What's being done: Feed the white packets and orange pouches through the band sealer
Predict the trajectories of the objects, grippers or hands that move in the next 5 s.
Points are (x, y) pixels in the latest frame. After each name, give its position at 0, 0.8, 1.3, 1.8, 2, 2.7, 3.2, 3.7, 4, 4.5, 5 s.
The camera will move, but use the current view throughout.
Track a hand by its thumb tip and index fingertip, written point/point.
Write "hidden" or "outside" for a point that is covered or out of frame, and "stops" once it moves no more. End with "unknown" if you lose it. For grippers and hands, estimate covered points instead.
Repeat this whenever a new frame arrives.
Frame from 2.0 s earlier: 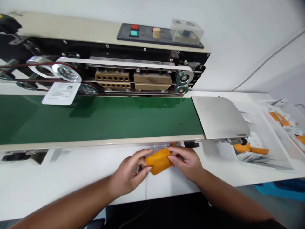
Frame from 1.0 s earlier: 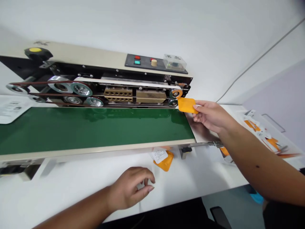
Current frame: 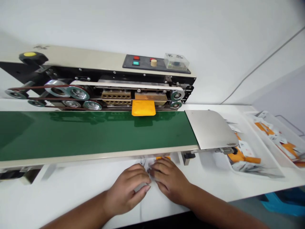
white packet: (150, 167) (157, 176) (197, 143) (184, 109) outside stops
white packet: hidden hidden (149, 180) (149, 180) (149, 180) (146, 207) (144, 200) (151, 177) (146, 170) (151, 183) (155, 184)
left hand: (148, 187)/(152, 186) (147, 181)/(152, 174) (147, 191)/(152, 183) (148, 192)/(153, 189) (148, 191)/(151, 189) outside/(169, 187) (152, 219)/(164, 182) (147, 177)/(155, 168) (136, 183)/(149, 176) (143, 182)/(145, 181) (145, 182)/(146, 184)
right hand: (157, 179)/(147, 173) (161, 177)/(158, 169) (203, 137)/(196, 135) (191, 112)/(186, 109) (201, 119)/(199, 111) outside outside (157, 192)/(153, 193) (157, 187)/(152, 176) (157, 184)/(155, 180) (162, 179)/(160, 174)

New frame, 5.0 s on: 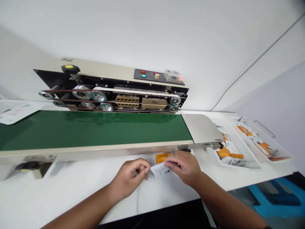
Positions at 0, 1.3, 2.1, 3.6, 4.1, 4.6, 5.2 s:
white packet: (159, 170) (53, 108) (53, 108) (53, 108) (53, 108) hidden hidden
white packet: hidden (154, 174) (154, 164) (166, 112) stops
orange pouch: (163, 158) (163, 158) (163, 158) (163, 158) (156, 169) (160, 177) (156, 178)
left hand: (150, 170)/(150, 173) (153, 185)/(160, 176) (145, 168)/(147, 162) (148, 178)/(149, 176) (153, 184)/(155, 169) (153, 179)/(153, 182) (151, 177)/(156, 169)
right hand: (164, 165)/(163, 163) (190, 111)/(193, 103) (165, 167)/(160, 157) (170, 182)/(159, 167) (164, 175)/(156, 174) (164, 175)/(158, 170) (159, 171)/(157, 171)

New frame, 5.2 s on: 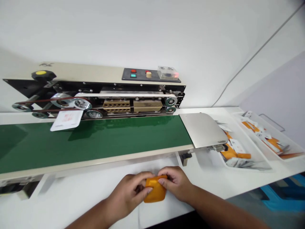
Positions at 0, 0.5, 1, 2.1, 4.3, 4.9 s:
orange pouch: (155, 190) (155, 187) (154, 184) (188, 127) (85, 117) (85, 117)
left hand: (149, 189)/(154, 180) (149, 185)/(149, 181) (149, 187)/(151, 174) (148, 196)/(150, 171) (147, 181)/(150, 182) (147, 180)/(150, 181)
right hand: (158, 182)/(156, 181) (158, 185)/(155, 175) (161, 186)/(157, 179) (198, 128)/(192, 126) (209, 129)/(204, 123) (214, 135)/(203, 125)

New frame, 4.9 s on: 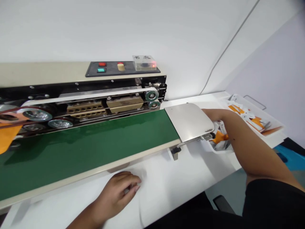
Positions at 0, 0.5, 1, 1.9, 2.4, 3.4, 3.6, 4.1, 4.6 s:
stack of white packets: hidden hidden hidden hidden hidden (256, 78) (218, 148) (147, 194) (148, 182)
left hand: (137, 185)/(140, 185) (137, 185)/(141, 184) (136, 184)/(141, 184) (136, 184)/(140, 185) (137, 184)/(140, 185) (135, 181)/(139, 184) (134, 183)/(137, 182) (150, 208)/(152, 173) (145, 194)/(152, 174)

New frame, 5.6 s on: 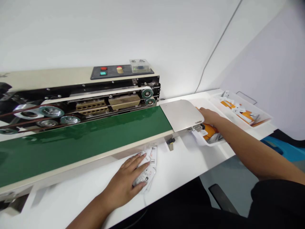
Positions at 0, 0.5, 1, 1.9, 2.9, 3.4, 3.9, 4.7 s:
orange pouch: hidden hidden (222, 98) (146, 171) (145, 165) (136, 162) (136, 163) (156, 175)
orange pouch: hidden hidden (223, 100) (150, 172) (147, 166) (148, 163) (149, 164) (145, 161)
white packet: hidden hidden (221, 89) (162, 180) stops
left hand: (144, 182)/(150, 163) (145, 183)/(150, 164) (144, 182)/(150, 164) (140, 177)/(143, 157) (134, 166)/(139, 163) (126, 168)/(128, 166) (126, 170)/(128, 170) (135, 187)/(139, 177)
right hand: (197, 120)/(195, 113) (200, 112)/(197, 109) (230, 92)/(227, 88) (154, 169)/(146, 164) (147, 163)/(142, 157) (153, 161)/(148, 156) (151, 159)/(146, 154) (155, 167)/(145, 157)

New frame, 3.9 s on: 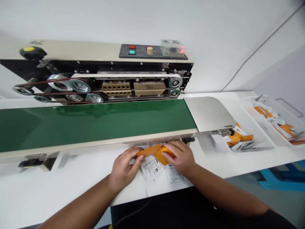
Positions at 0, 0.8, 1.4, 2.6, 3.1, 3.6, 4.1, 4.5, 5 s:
orange pouch: (149, 151) (171, 173) (189, 93) hidden hidden hidden hidden hidden hidden
orange pouch: (163, 156) (164, 153) (164, 153) (161, 170) (155, 160) (155, 158) (196, 110) (194, 98) (173, 94)
left hand: (141, 156)/(143, 156) (149, 175)/(156, 168) (155, 180)/(161, 174) (155, 168)/(165, 164) (147, 164)/(155, 157) (146, 161)/(148, 163) (143, 160)/(145, 164) (145, 161)/(146, 167) (152, 169)/(155, 168)
right hand: (165, 151)/(161, 146) (174, 162)/(164, 149) (197, 100)/(198, 97) (165, 169)/(156, 159) (164, 163)/(159, 160) (165, 157)/(162, 158) (209, 115)/(209, 118) (202, 104)/(205, 105) (195, 88)/(195, 87)

